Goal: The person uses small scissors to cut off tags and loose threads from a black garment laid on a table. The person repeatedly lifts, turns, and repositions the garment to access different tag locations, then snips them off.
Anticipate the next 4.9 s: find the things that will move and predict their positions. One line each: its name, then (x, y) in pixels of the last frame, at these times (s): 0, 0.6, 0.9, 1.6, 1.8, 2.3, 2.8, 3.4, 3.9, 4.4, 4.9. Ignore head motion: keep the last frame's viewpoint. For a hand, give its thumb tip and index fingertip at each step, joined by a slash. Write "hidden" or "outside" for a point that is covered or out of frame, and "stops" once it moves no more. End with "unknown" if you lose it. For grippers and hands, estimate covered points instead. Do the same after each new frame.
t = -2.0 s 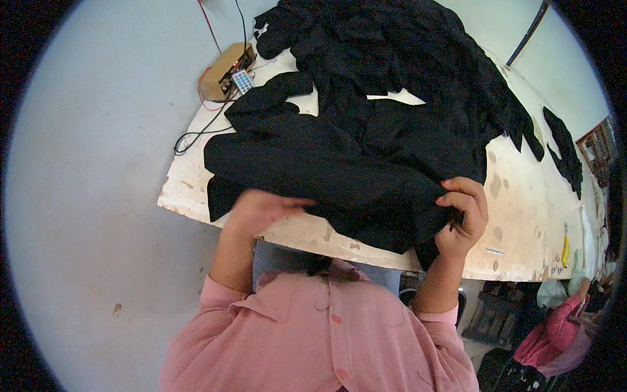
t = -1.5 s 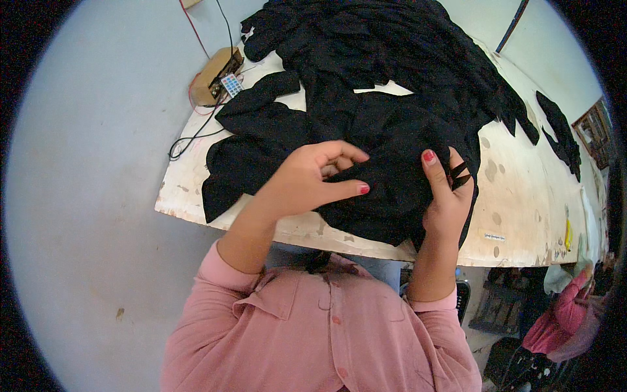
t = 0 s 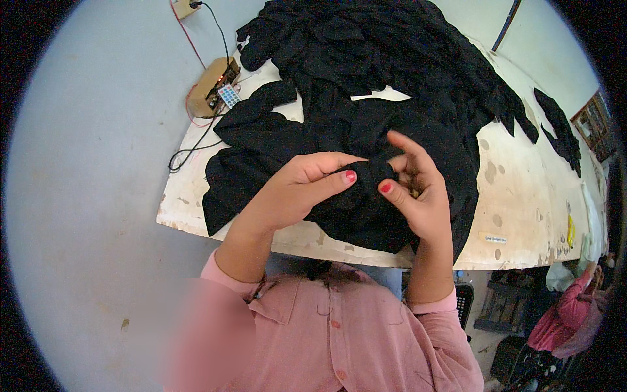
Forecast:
black garment: (367, 176) (366, 174) (363, 174) (354, 173) (354, 172) (350, 170) (349, 168) (338, 187) (323, 190) (320, 203) (353, 189)
yellow-handled thread snips: (411, 184) (424, 204) (422, 197) (414, 176) (458, 172) (461, 169) (421, 157) (372, 174) (380, 177) (432, 268) (540, 162)
left hand: (355, 179)/(369, 169) (347, 157)/(361, 168) (325, 150)/(335, 151) (314, 150)/(337, 153) (297, 145)/(327, 143) (287, 140)/(316, 139) (313, 157)/(315, 148) (299, 167)/(304, 153) (263, 159)/(265, 143) (164, 153)/(158, 148) (224, 190)/(230, 182)
right hand: (378, 181)/(391, 143) (386, 186)/(399, 170) (393, 182)/(399, 176) (392, 161)/(396, 154) (429, 149)/(427, 145) (453, 146)/(442, 142) (381, 155)/(392, 143) (347, 184)/(343, 158) (334, 187)/(342, 163) (433, 232)/(437, 229) (531, 159)/(540, 152)

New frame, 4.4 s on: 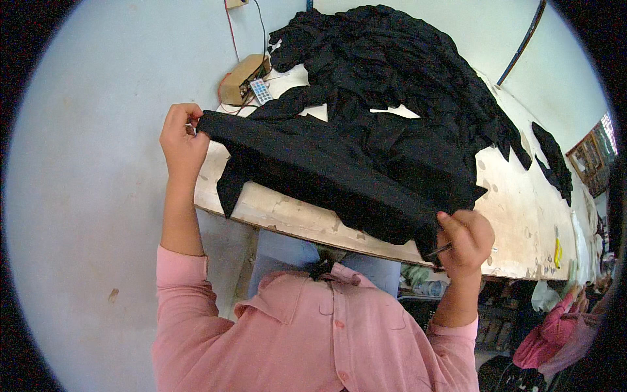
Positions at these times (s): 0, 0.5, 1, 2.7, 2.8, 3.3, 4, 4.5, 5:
black garment: (353, 181) (374, 181) (370, 166) (367, 167) (366, 166) (367, 159) (380, 166) (394, 168) (401, 174)
yellow-handled thread snips: (441, 250) (530, 178) (399, 179) (382, 153) (383, 161) (375, 163) (442, 156) (493, 167) (524, 193)
left hand: (202, 122)/(199, 114) (265, 159)/(271, 154) (317, 157)/(322, 155) (351, 158)/(350, 147) (343, 153)/(343, 143) (345, 164)/(350, 157) (340, 176)/(340, 164) (334, 180)/(334, 142) (319, 150)/(327, 146)
right hand: (441, 220)/(446, 214) (523, 175)/(531, 170) (361, 188)/(364, 178) (377, 166)/(378, 139) (379, 173)/(381, 147) (376, 174)/(378, 149) (416, 145)/(417, 142) (480, 148)/(480, 142) (517, 179)/(515, 177)

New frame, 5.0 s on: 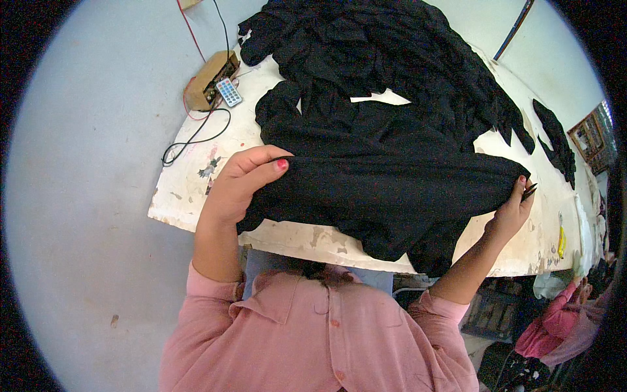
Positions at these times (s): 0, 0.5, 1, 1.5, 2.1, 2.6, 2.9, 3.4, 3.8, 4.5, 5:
black garment: (382, 181) (367, 181) (374, 159) (364, 168) (365, 169) (363, 165) (362, 166) (365, 174) (367, 171) (378, 184) (376, 180)
yellow-handled thread snips: (528, 192) (381, 202) (371, 209) (403, 175) (382, 191) (373, 183) (370, 185) (394, 178) (473, 183) (507, 178) (413, 188)
left hand: (280, 166)/(290, 159) (327, 174)/(333, 171) (339, 179)/(344, 183) (355, 201)/(359, 190) (342, 184)/(353, 175) (350, 185)/(361, 179) (349, 185)/(362, 180) (349, 189)/(362, 182) (264, 154)/(264, 140) (282, 201)/(279, 185) (362, 184)/(364, 179)
right hand: (521, 177)/(518, 172) (350, 198)/(365, 153) (354, 186)/(355, 175) (378, 165)/(369, 171) (381, 202)/(386, 169) (375, 196)/(375, 164) (376, 196)/(372, 166) (373, 193)/(381, 157) (442, 177)/(443, 174) (493, 169)/(504, 161) (394, 178)/(395, 165)

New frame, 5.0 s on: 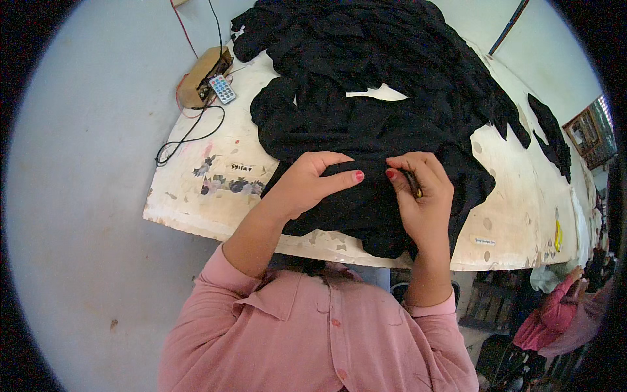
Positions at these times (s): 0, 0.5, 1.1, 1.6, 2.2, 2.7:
black garment: (374, 176) (369, 175) (378, 180) (364, 197) (337, 143) (320, 183)
yellow-handled thread snips: (412, 183) (409, 183) (478, 176) (533, 190) (532, 177) (362, 153)
left hand: (360, 180)/(362, 175) (356, 177)/(364, 177) (318, 203)/(312, 186) (238, 179)/(239, 160) (176, 73)/(185, 59) (306, 144)/(304, 136)
right hand: (393, 174)/(394, 161) (380, 172)/(381, 170) (449, 166)/(450, 163) (519, 168)/(515, 167) (519, 161)/(518, 160) (337, 156)/(342, 132)

